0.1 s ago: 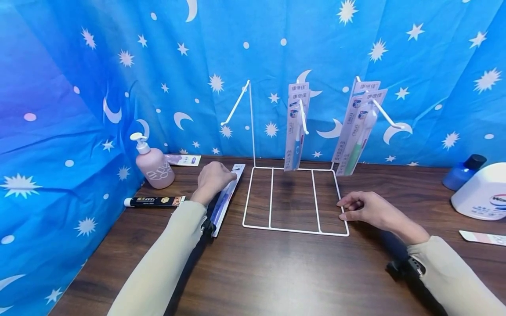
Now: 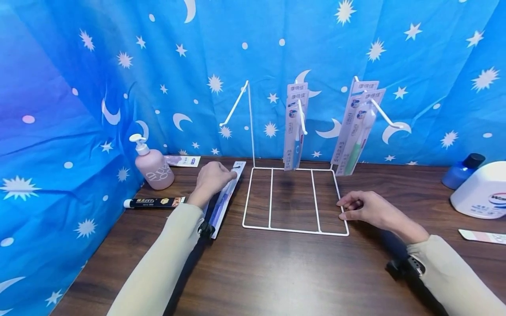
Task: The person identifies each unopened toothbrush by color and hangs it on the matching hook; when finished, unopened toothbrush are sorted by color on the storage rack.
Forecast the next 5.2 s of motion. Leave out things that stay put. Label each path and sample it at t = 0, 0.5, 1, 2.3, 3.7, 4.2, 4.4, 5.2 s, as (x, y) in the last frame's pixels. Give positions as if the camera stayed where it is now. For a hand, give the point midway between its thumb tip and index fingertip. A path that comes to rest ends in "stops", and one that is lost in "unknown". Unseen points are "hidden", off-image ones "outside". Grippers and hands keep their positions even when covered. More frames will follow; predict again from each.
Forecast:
packaged purple toothbrush: (226, 197) (229, 191) (237, 182) (231, 158) (246, 125) stops
left hand: (235, 177) (239, 169) (241, 164) (230, 141) (245, 111) (244, 111) (233, 121) (212, 173)

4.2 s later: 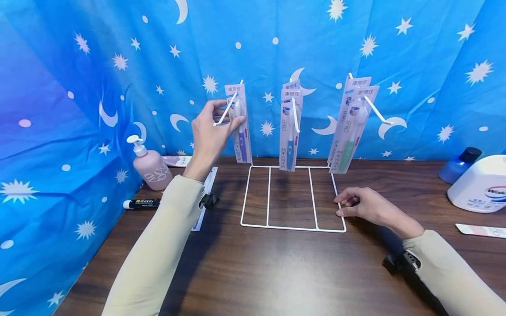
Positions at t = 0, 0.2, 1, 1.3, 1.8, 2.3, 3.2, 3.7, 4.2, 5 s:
packaged purple toothbrush: (203, 197) (203, 197) (204, 199) (204, 198) (205, 196) (212, 183) (209, 167) (206, 166) (217, 172) (236, 171)
left hand: (238, 110) (229, 120) (210, 173) (211, 179) (214, 177) (212, 156) (210, 141) (200, 138) (211, 143) (224, 145)

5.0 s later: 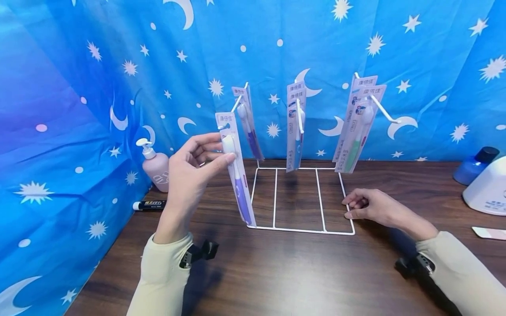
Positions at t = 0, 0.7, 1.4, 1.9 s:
packaged purple toothbrush: (236, 169) (239, 154) (240, 139) (239, 135)
left hand: (228, 146) (233, 136) (238, 124) (238, 122)

